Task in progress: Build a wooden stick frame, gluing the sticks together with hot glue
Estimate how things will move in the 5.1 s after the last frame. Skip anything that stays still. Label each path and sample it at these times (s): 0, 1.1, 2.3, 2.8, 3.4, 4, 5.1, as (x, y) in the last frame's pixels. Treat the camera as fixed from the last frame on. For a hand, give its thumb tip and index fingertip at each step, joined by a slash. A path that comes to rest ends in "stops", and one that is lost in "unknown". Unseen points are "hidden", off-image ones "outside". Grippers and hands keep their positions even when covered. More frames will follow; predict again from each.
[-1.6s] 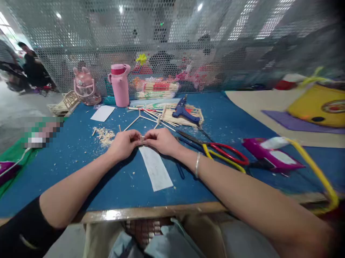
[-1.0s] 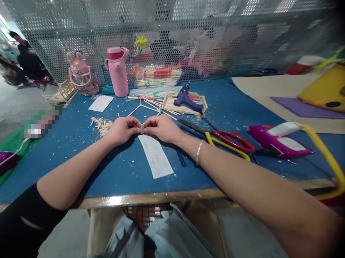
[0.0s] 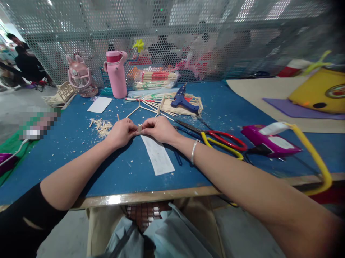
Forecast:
square wooden stick frame: (139, 118) (139, 118) (133, 120) (132, 121) (130, 122) (134, 120) (134, 120)
short wooden stick: (140, 129) (140, 129) (152, 116) (140, 130) (143, 122) (142, 130) (141, 130)
right hand: (141, 132)/(142, 132) (140, 132)/(142, 132) (151, 122)/(149, 120) (140, 130)/(139, 132) (143, 124)/(143, 121) (144, 132)/(142, 133) (143, 133)/(140, 134)

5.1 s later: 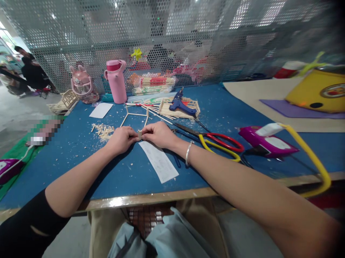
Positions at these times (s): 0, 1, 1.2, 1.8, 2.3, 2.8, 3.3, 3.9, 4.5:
short wooden stick: (140, 134) (140, 134) (140, 134) (140, 134) (140, 134) (140, 134) (142, 134) (147, 135) (151, 142)
left hand: (139, 139)/(139, 140) (139, 139)/(139, 140) (139, 139)/(139, 140) (139, 139)/(139, 139) (139, 139)/(140, 139) (139, 138)/(139, 139) (137, 135)/(137, 136) (144, 141)/(144, 147) (151, 155)/(147, 151)
right hand: (143, 137)/(139, 138) (143, 136)/(139, 137) (143, 136)/(139, 136) (144, 136)/(139, 137) (144, 136)/(139, 137) (142, 137)/(140, 138) (141, 129)/(144, 136) (145, 139)/(143, 137) (152, 146)/(151, 148)

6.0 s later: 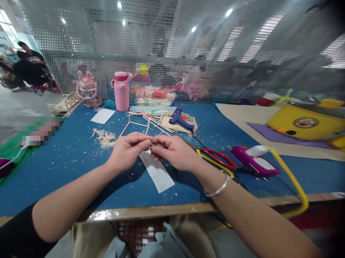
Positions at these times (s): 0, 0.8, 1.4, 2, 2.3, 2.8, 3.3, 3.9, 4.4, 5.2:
short wooden stick: (150, 145) (152, 147) (153, 147) (152, 146) (159, 162) hidden hidden hidden hidden (160, 155)
left hand: (151, 141)/(155, 140) (156, 142)/(156, 146) (159, 145)/(153, 146) (159, 149)/(162, 154) (152, 168)/(153, 144) (152, 168)/(153, 141) (152, 168)/(152, 138) (152, 168)/(153, 138) (153, 169)/(152, 137) (161, 152)/(156, 148)
right hand: (151, 147)/(149, 151) (167, 154)/(176, 158) (150, 157)/(151, 144) (161, 144)/(156, 148) (165, 159)/(167, 164) (157, 154)/(158, 159) (155, 155)/(156, 158) (154, 154)/(156, 157) (154, 153)/(155, 157) (158, 154)/(159, 157)

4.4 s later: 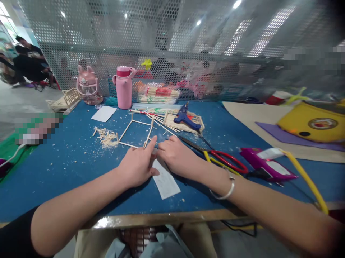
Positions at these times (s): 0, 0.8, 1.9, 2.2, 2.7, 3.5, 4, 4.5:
left hand: (157, 171)/(157, 137) (169, 156)/(161, 151) (155, 168)/(155, 133) stops
right hand: (158, 154)/(159, 158) (166, 158)/(165, 161) (157, 150)/(158, 153) stops

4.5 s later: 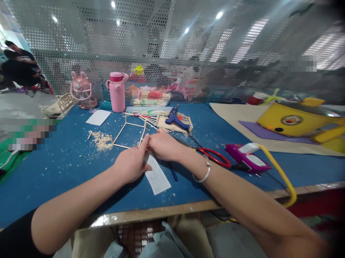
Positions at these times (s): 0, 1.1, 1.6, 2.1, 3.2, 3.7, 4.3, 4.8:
left hand: (149, 166)/(147, 135) (153, 145)/(154, 153) (150, 155)/(149, 152) (148, 163)/(145, 146) (148, 164)/(145, 153) (148, 164)/(144, 153) (152, 151)/(149, 152) (154, 147)/(155, 151)

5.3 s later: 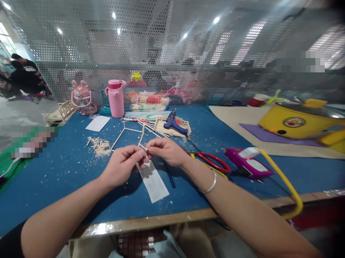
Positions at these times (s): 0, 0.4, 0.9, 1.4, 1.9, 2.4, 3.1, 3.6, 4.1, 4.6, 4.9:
short wooden stick: (146, 150) (143, 152) (142, 147) (143, 146) (141, 148) (139, 140) (137, 152) stops
left hand: (144, 150)/(147, 161) (143, 150)/(141, 153) (130, 136)/(130, 139) (132, 151)/(132, 151) (134, 153)/(134, 154) (134, 155)/(135, 155) stops
right hand: (147, 150)/(146, 152) (144, 154)/(143, 154) (143, 144)/(145, 140) (145, 146)/(145, 147) (143, 149)/(145, 152) (140, 144)/(138, 145) (137, 154)/(137, 152) (137, 152)/(136, 154) stops

